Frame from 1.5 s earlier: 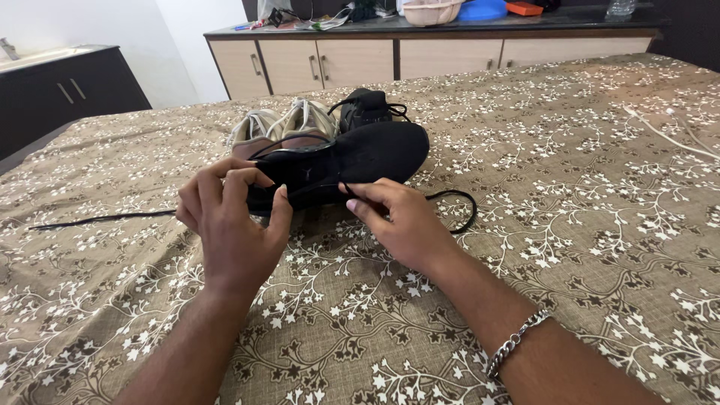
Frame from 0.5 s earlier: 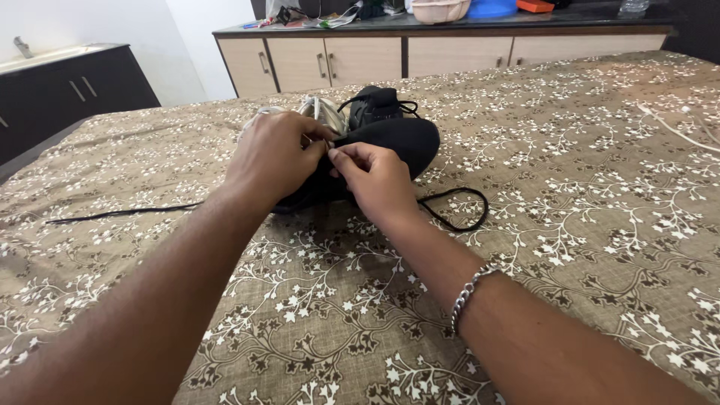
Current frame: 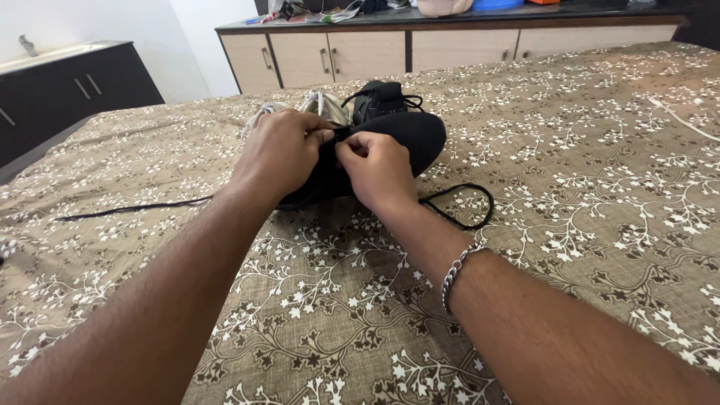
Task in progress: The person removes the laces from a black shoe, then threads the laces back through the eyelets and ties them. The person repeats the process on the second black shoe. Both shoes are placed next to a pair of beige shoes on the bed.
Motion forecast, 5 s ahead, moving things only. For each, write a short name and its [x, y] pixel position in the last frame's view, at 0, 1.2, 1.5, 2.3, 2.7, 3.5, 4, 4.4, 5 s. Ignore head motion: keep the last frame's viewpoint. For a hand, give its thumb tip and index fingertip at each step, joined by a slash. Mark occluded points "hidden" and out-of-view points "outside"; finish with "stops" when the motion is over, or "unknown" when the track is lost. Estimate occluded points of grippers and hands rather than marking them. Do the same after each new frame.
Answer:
black shoelace: [339, 137] [318, 121] [307, 130] [291, 122] [235, 140] [210, 162] [213, 171] [306, 202] [324, 198]
left hand: [324, 133]/[326, 128] [287, 90]/[296, 98] [280, 81]/[284, 97] [238, 108]/[249, 103] [20, 66]/[72, 93] [80, 190]/[87, 199] [76, 206]/[98, 224] [156, 229]/[154, 225] [195, 191]/[195, 191]
right hand: [340, 144]/[343, 154] [327, 202]/[341, 127] [328, 202]/[339, 131] [326, 199]/[340, 135] [326, 196]/[340, 134] [327, 198]/[342, 137] [325, 199]/[339, 138] [332, 206]/[345, 166] [335, 210]/[349, 189]

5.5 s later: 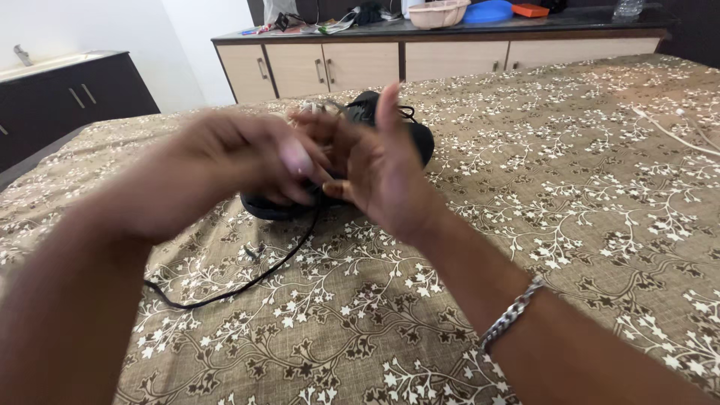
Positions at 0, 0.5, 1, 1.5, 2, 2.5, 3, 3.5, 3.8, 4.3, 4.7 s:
black shoelace: [314, 214] [485, 138] [324, 142] [311, 147] [292, 164] [384, 151] [414, 176] [360, 169] [362, 185] [362, 174] [358, 172]
left hand: [282, 165]/[300, 172] [330, 250]/[319, 202] [177, 160]/[195, 153] [273, 189]/[289, 168] [288, 172]/[305, 195] [363, 190]/[366, 178] [336, 197]/[328, 188] [331, 209]/[328, 193] [334, 206]/[331, 197] stops
right hand: [398, 84]/[297, 117] [494, 62]/[445, 80] [380, 166]/[364, 203] [333, 125]/[328, 162] [364, 172]/[365, 165] [329, 248]/[325, 251] [393, 182]/[383, 176] [329, 180]/[321, 181] [349, 182]/[339, 178] [337, 189]/[337, 180] [333, 189]/[334, 182]

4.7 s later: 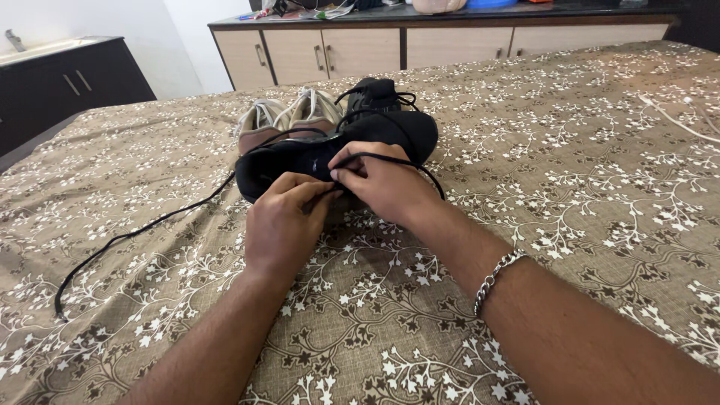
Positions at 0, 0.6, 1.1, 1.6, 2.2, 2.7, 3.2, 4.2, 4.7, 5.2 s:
black shoelace: [360, 155] [356, 171] [352, 189] [349, 190] [349, 181] [338, 207] [356, 218] [316, 232] [325, 185] [318, 182]
left hand: [334, 193]/[327, 184] [321, 190]/[318, 177] [323, 187]/[297, 182] [319, 193]/[312, 180] [332, 201]/[319, 178] [332, 200]/[317, 177] [358, 238]/[340, 202] [325, 200]/[300, 185] [327, 203]/[310, 190] [306, 188]/[296, 183]
right hand: [333, 173]/[334, 166] [339, 192]/[340, 174] [335, 197]/[356, 189] [337, 199]/[343, 203] [309, 244]/[332, 247] [339, 186]/[357, 231] [350, 176]/[359, 206] [306, 281]/[318, 274] [355, 202]/[368, 173] [355, 208]/[362, 151]

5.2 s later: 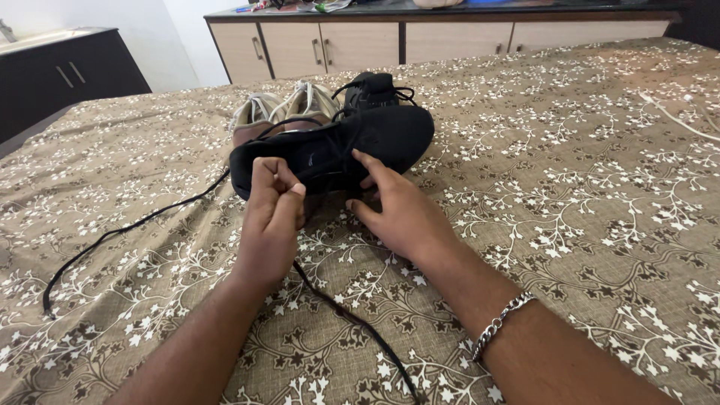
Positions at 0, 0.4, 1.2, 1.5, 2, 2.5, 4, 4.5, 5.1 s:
black shoelace: [313, 180] [314, 184] [324, 184] [338, 190] [336, 173] [337, 169] [321, 192] [337, 173] [336, 174]
left hand: [301, 187]/[290, 181] [320, 201]/[306, 196] [317, 197]/[321, 191] [339, 228]/[341, 215] [313, 129]/[320, 114] [298, 100]/[295, 101] [348, 221]/[327, 208] [191, 161]/[179, 151] [170, 220]/[164, 217]
right hand: [351, 207]/[359, 148] [348, 209]/[360, 148] [354, 189]/[368, 160] [340, 192]/[341, 203] [333, 197]/[338, 196] [334, 202]/[338, 193] [349, 159]/[336, 124] [510, 99]/[482, 134] [344, 195]/[360, 188]

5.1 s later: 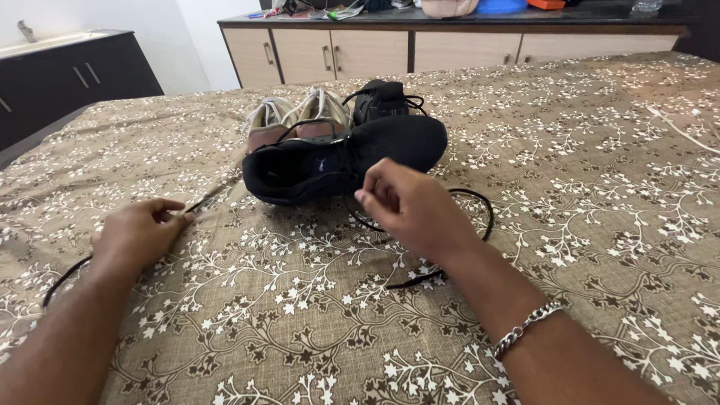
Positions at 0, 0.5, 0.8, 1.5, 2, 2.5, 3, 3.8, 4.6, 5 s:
black sneaker: [343, 161] [343, 161] [343, 161] [343, 161] [339, 165] [337, 155] [323, 165] [342, 153] [352, 159] [348, 159]
black shoelace: [349, 180] [333, 115] [400, 145] [423, 132] [374, 141] [375, 153] [362, 140] [365, 166] [363, 193] [368, 187]
left hand: [188, 220]/[182, 216] [216, 89]/[241, 99] [330, 192]/[346, 208] [350, 143]/[344, 125] [331, 195]/[327, 175] [327, 196]/[322, 181] [328, 194]/[322, 186] [325, 197]/[314, 186] [306, 197]/[323, 183] [329, 196]/[318, 183]
right hand: [361, 201]/[375, 195] [381, 103]/[276, 141] [563, 2]/[460, 27] [388, 154]/[368, 158] [350, 149]/[350, 149] [333, 172]/[339, 169] [336, 173]/[335, 162] [319, 193]/[339, 176] [337, 197]/[343, 202] [313, 253]/[321, 251]

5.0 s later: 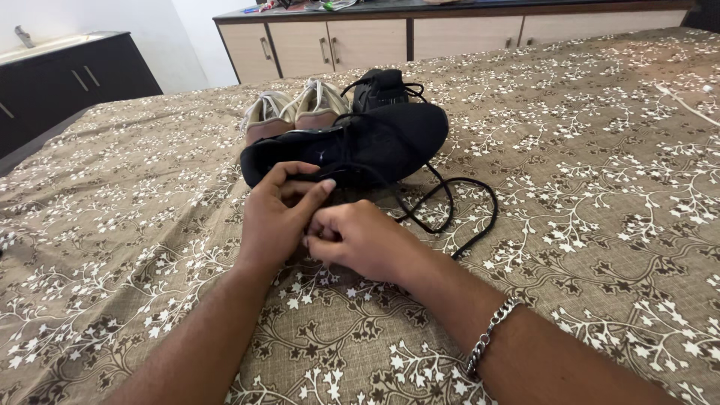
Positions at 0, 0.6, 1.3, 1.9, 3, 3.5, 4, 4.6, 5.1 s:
black shoelace: [366, 175] [360, 173] [353, 221] [339, 180] [326, 169] [315, 176] [314, 185] [313, 196] [313, 196]
left hand: [325, 187]/[314, 173] [320, 199]/[307, 157] [333, 214]/[326, 162] [324, 193]/[308, 165] [322, 198]/[306, 194] [266, 178]/[279, 187] [248, 167]/[260, 179] [267, 200]/[222, 134] [296, 194]/[239, 151]
right hand: [312, 245]/[320, 243] [326, 189]/[336, 201] [330, 197]/[339, 190] [307, 287]/[313, 274] [330, 220]/[349, 182] [330, 219]/[353, 178] [330, 219]/[355, 179] [360, 185]/[384, 184] [353, 197]/[364, 197]

